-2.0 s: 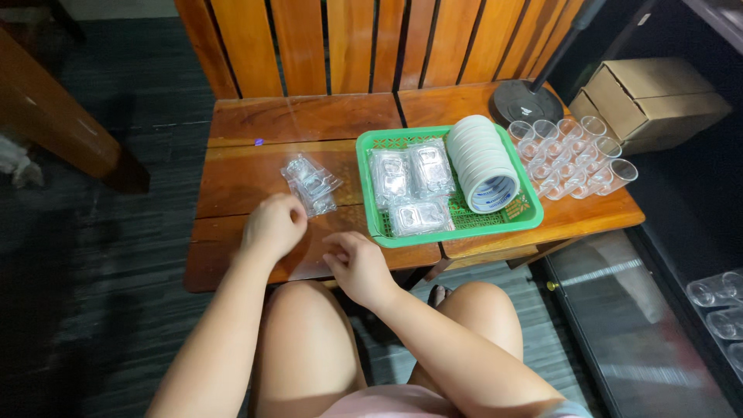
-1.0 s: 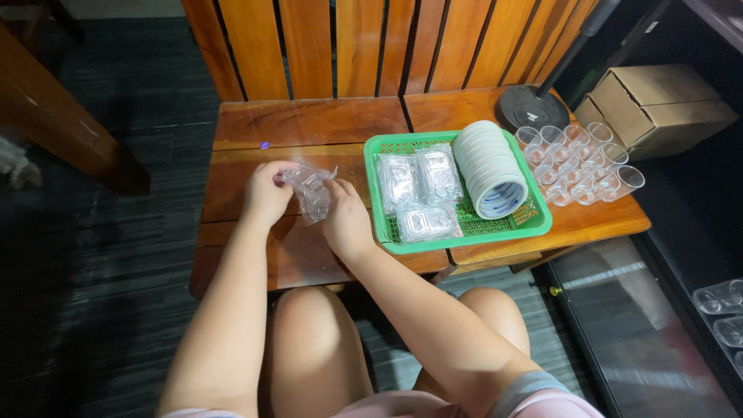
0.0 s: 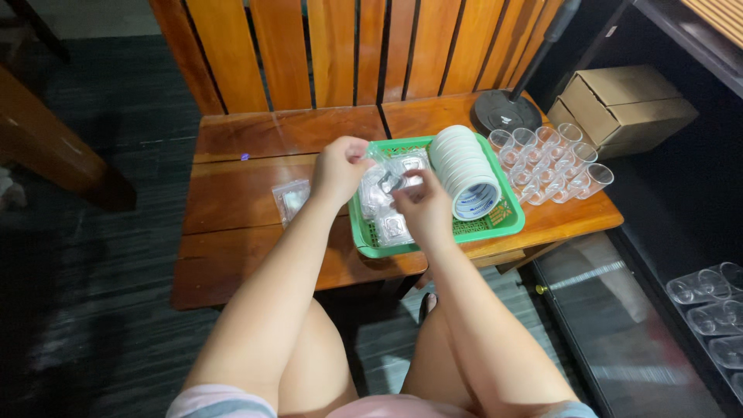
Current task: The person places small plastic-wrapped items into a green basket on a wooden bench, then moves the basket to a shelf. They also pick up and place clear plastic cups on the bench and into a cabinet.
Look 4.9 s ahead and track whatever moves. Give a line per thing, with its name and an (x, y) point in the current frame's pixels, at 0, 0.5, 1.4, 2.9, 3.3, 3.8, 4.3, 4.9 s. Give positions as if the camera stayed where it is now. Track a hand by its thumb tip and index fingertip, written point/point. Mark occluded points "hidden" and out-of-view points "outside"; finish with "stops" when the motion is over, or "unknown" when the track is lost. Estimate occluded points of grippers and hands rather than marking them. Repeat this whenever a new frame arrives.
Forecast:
small clear plastic packet: (389, 176) (377, 186) stops
small clear plastic packet: (293, 200) (293, 200) (293, 200) (291, 212) (290, 226) (276, 216) (373, 203) (407, 216)
left hand: (373, 164)/(367, 147) (373, 165)/(378, 153) (332, 160)/(334, 152) (303, 243)/(307, 224) (302, 258)/(296, 232) (270, 233)/(267, 221) (360, 209)/(351, 195) (391, 214)/(383, 197)
right hand: (394, 193)/(402, 176) (382, 200)/(380, 189) (379, 195)/(384, 183) (313, 255)/(312, 226) (301, 256)/(301, 230) (301, 256)/(303, 226) (399, 199)/(402, 185) (428, 214)/(429, 200)

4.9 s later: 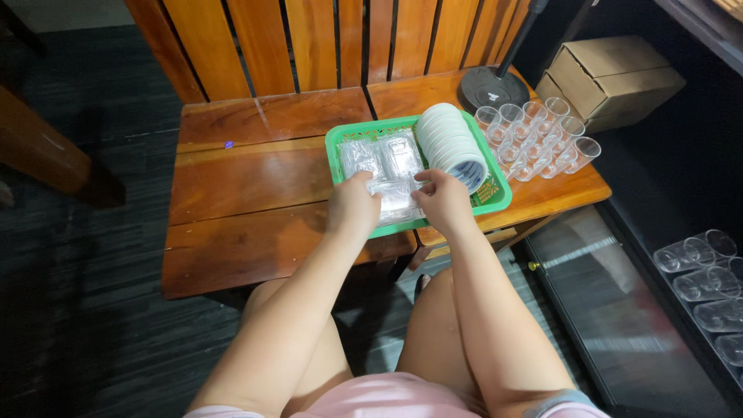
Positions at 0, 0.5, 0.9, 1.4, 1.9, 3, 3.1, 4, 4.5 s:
left hand: (377, 195)/(370, 178) (371, 203)/(374, 204) (306, 225)/(302, 224) (323, 281)/(318, 284) (328, 258)/(353, 286) (530, 304)/(521, 299) (542, 299)/(528, 297) (493, 280)/(488, 285) (495, 270)/(498, 270)
right hand: (415, 194)/(417, 180) (415, 200)/(409, 192) (475, 224)/(472, 216) (460, 275)/(457, 270) (514, 292)/(510, 283) (650, 349)/(625, 322) (652, 344)/(627, 323) (599, 323)/(582, 323) (594, 298)/(596, 291)

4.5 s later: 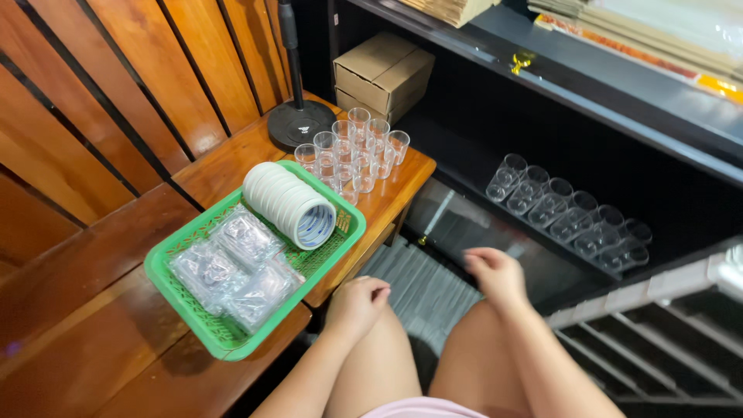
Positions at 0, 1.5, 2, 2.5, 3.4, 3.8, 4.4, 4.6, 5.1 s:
green plastic basket: (258, 255) (226, 281) (206, 306) (206, 310) (280, 242) (403, 176) (476, 119) (477, 117) (467, 109)
left hand: (385, 291)/(388, 288) (299, 332)/(304, 328) (249, 389)/(249, 391) (253, 403)/(236, 402) (268, 362)/(246, 353) (347, 259)/(336, 246) (405, 142)/(401, 138) (410, 122)/(406, 117) (407, 104)/(403, 103)
right hand: (467, 260)/(466, 253) (318, 318)/(329, 307) (315, 249)/(312, 253) (309, 271)/(312, 258) (384, 268)/(397, 260) (477, 241)/(489, 238) (509, 184)/(523, 186) (503, 173)/(516, 178) (481, 160)/(493, 166)

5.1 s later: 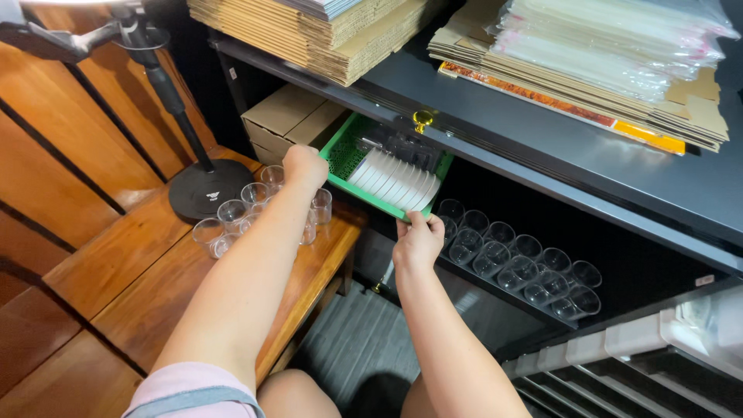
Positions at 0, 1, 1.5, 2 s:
left hand: (319, 162)/(317, 160) (326, 173)/(326, 174) (343, 175)/(325, 167) (357, 334)/(359, 320)
right hand: (411, 214)/(425, 219) (396, 211)/(406, 216) (390, 223)/(394, 225) (404, 310)/(406, 304)

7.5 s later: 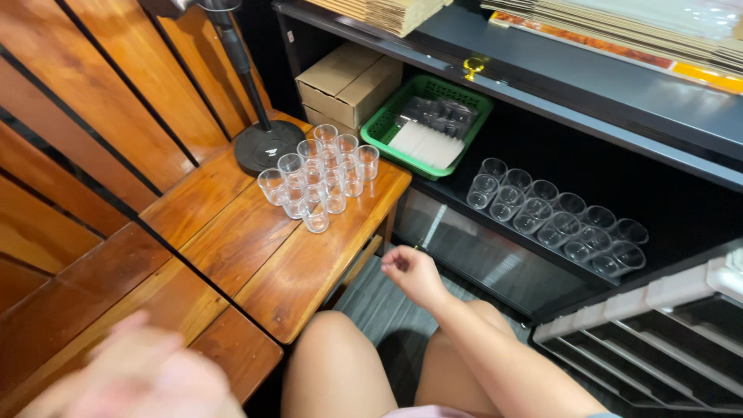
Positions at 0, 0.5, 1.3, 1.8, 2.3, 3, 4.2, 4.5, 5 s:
small clear cup: (316, 217) (316, 217) (316, 218) (380, 127) outside outside stops
left hand: outside/(165, 414) (291, 229)/(291, 235) (321, 229)/(300, 218) (381, 150)/(362, 139) (462, 18)/outside (463, 18)/outside (421, 277)/(422, 262) (417, 294)/(419, 283) (413, 309)/(416, 303)
right hand: (384, 271)/(384, 264) (337, 231)/(340, 217) (322, 232)/(330, 211) (384, 153)/(396, 128) (473, 21)/(487, 1) (470, 16)/outside (428, 262)/(424, 257) (420, 285)/(419, 280) (417, 309)/(416, 308)

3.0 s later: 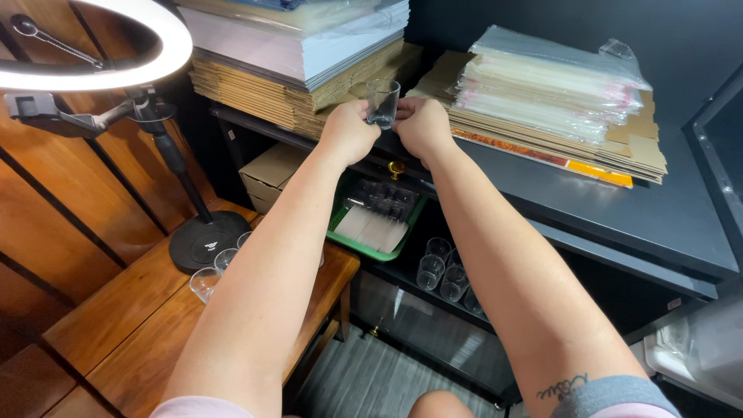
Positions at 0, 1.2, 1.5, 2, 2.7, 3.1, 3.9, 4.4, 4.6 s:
left hand: (379, 129)/(367, 105) (364, 389)/(365, 368) (364, 405)/(366, 389) outside/(364, 416) outside outside outside stops
right hand: (386, 127)/(386, 105) (367, 373)/(363, 367) (366, 395)/(364, 388) outside outside stops

